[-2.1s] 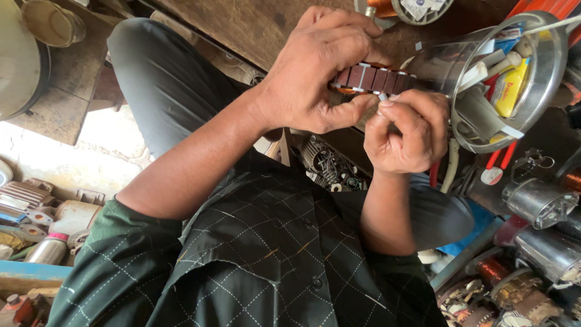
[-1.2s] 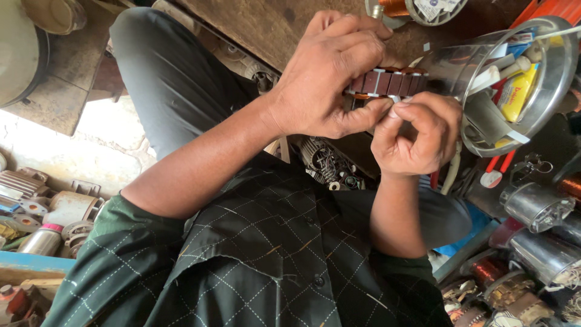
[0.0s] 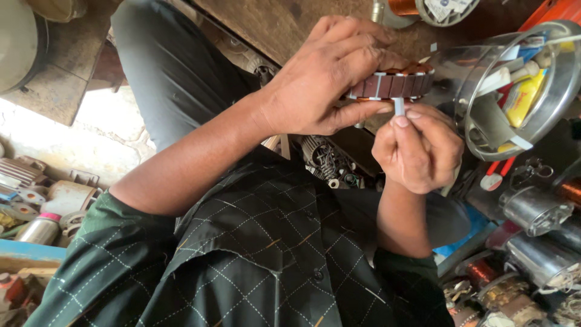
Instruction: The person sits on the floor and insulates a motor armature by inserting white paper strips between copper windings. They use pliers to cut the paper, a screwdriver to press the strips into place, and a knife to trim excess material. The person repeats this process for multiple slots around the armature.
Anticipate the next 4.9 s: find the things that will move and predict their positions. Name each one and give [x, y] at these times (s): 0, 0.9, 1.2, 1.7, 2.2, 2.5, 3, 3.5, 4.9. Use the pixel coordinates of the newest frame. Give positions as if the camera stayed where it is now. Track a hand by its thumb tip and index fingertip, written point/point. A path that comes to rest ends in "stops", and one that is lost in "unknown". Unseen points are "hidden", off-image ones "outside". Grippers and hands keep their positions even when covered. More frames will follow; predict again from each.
copper-wound motor armature with shaft: [386, 85] [355, 98] [353, 102] [352, 102] [360, 100] [350, 106] [345, 125] [323, 142] [365, 109]
short white paper strip: [399, 107] [363, 116] [358, 116] [358, 116] hidden hidden hidden hidden hidden
clear plastic jar of supplies: [504, 91] [504, 91] [504, 91] [504, 91] [504, 91] [464, 133] [512, 205] [300, 50] [325, 20]
left hand: [375, 109]/[390, 65] [347, 124]/[367, 77] [346, 128]/[368, 80] [347, 129]/[370, 82] [354, 133]/[355, 80] [346, 129]/[343, 90] [339, 142]/[331, 114] [337, 152]/[330, 127] [361, 125]/[353, 91]
right hand: [404, 112]/[402, 115] [364, 124]/[389, 96] [358, 123]/[380, 101] [357, 119]/[378, 102] [380, 161]/[397, 158] [410, 146]/[451, 156] [480, 216]/[536, 220] [302, 120]/[364, 102] unknown

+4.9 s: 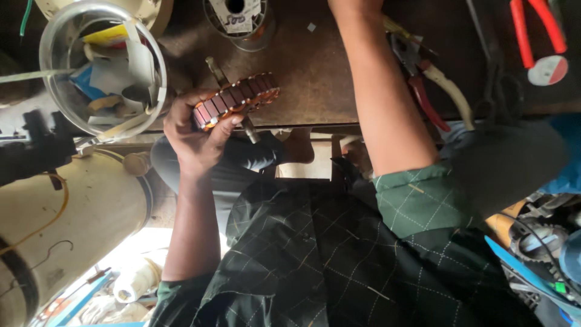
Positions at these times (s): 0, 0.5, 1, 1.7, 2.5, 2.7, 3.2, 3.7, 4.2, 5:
copper-wound motor armature with shaft: [235, 100] [232, 97] [229, 99] [250, 113] [206, 122] [209, 124] [198, 134] [201, 135] [200, 137] [200, 142]
yellow screwdriver with red cap: [401, 33] [401, 33] [401, 33] [434, 22] [498, 1] [406, 38] [254, 52] [263, 33] [272, 34] [268, 46]
left hand: [240, 115]/[212, 96] [234, 115]/[206, 91] [235, 116]/[204, 96] [264, 133]/[234, 104] [227, 165]/[202, 118] [229, 170]/[205, 122] [213, 166]/[190, 117] [214, 167]/[195, 120] [212, 169]/[192, 121] [212, 172]/[193, 124]

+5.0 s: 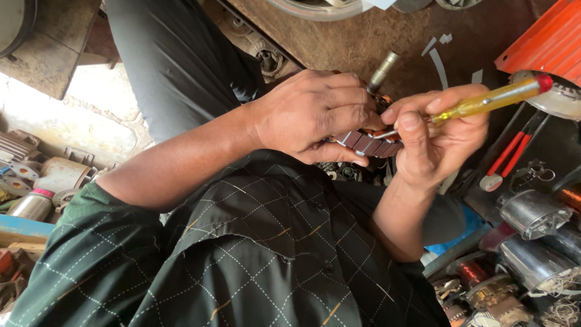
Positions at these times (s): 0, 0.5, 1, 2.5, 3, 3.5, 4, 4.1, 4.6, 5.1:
copper-wound motor armature with shaft: [369, 139] [369, 140] [367, 139] [366, 138] [373, 129] [385, 120] [377, 112] [374, 111] stops
yellow screwdriver with red cap: [463, 110] [461, 105] [460, 106] [457, 111] [468, 98] [514, 151] [434, 141] [430, 144] stops
left hand: [359, 169]/[377, 121] [360, 166]/[374, 122] [360, 166]/[374, 123] [358, 154]/[372, 122] [362, 144]/[371, 112] [363, 138]/[388, 103] [368, 132]/[383, 96] [368, 130]/[380, 96] [359, 148]/[382, 96] [365, 147]/[381, 93]
right hand: [410, 113]/[439, 102] [418, 113]/[439, 102] [413, 110]/[438, 101] [406, 109]/[433, 103] [418, 98]/[442, 92] [476, 127]/[486, 114] [380, 131]/[400, 104] [380, 134]/[397, 108] [380, 137]/[398, 108] [376, 128]/[399, 106]

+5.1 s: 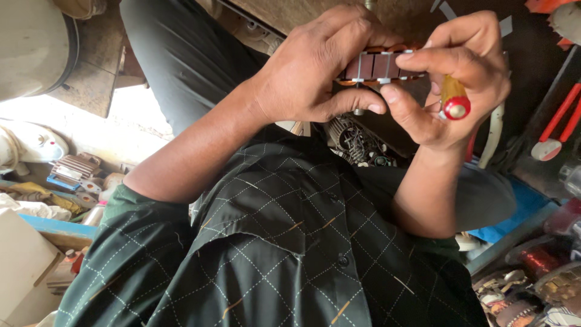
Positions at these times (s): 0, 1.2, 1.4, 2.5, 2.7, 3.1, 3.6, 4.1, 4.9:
copper-wound motor armature with shaft: [378, 66] [387, 81] [385, 73] [395, 70] [396, 67] [394, 67] [394, 69] [389, 69] [386, 64]
yellow screwdriver with red cap: [452, 94] [490, 149] outside [546, 38] [551, 32] [547, 39] [540, 29] [535, 34] [530, 32]
left hand: [374, 113]/[384, 43] [380, 133]/[375, 74] [378, 123]/[375, 66] [395, 110]/[399, 44] [399, 107]/[400, 43] [398, 105]/[399, 41] [395, 109]/[397, 44] [393, 102]/[394, 46] [391, 97]/[392, 41]
right hand: [385, 89]/[411, 58] [440, 113]/[436, 101] [579, 110]/[518, 89] [458, 58]/[499, 34] [460, 57]/[500, 33] [454, 60]/[491, 45] [456, 60]/[490, 35] [448, 59]/[485, 38] [451, 55]/[485, 34]

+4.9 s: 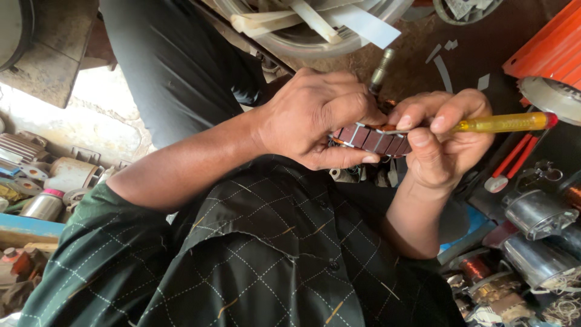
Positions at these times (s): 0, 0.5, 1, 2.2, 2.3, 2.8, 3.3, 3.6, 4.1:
copper-wound motor armature with shaft: [370, 136] [374, 121] [366, 121] [357, 123] [357, 123] [357, 124] [363, 135] stops
yellow screwdriver with red cap: [472, 126] [476, 145] [421, 168] [413, 164] [413, 164] [410, 170] [460, 141] stops
left hand: [372, 162]/[377, 120] [369, 147]/[371, 105] [357, 138]/[367, 105] [352, 136]/[356, 109] [352, 136]/[357, 108] [354, 138]/[357, 109] [352, 165]/[362, 143] stops
right hand: [418, 129]/[443, 116] [439, 127]/[465, 120] [386, 150]/[409, 150] [378, 150]/[402, 154] [378, 147]/[402, 152] [371, 151]/[393, 155] [418, 149]/[446, 127] [411, 156]/[440, 134] [408, 155]/[436, 136]

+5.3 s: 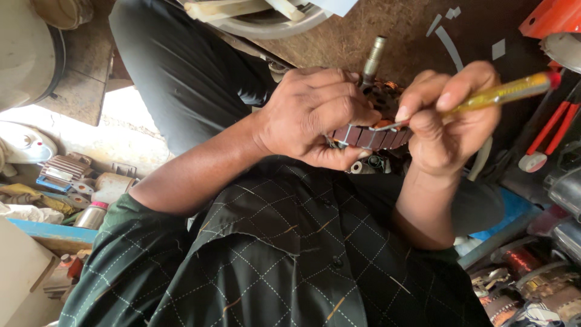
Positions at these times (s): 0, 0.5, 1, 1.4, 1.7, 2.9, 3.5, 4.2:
copper-wound motor armature with shaft: [367, 123] [369, 123] [358, 117] [361, 116] [359, 111] [339, 117] [364, 102] [388, 94]
yellow screwdriver with red cap: [472, 103] [481, 100] [467, 104] [472, 103] [517, 125] [452, 150] [462, 98] [467, 105]
left hand: [361, 146]/[367, 113] [357, 156]/[365, 119] [359, 130]/[357, 98] [361, 130]/[358, 99] [352, 130]/[348, 94] [331, 164]/[317, 109] [364, 132]/[339, 93] [403, 126]/[384, 90]
right hand: [421, 114]/[449, 99] [429, 108]/[450, 91] [409, 94]/[438, 78] [407, 91]/[435, 75] [431, 104]/[455, 90] [401, 148]/[426, 132] [420, 92]/[443, 75] [383, 120]/[383, 114]

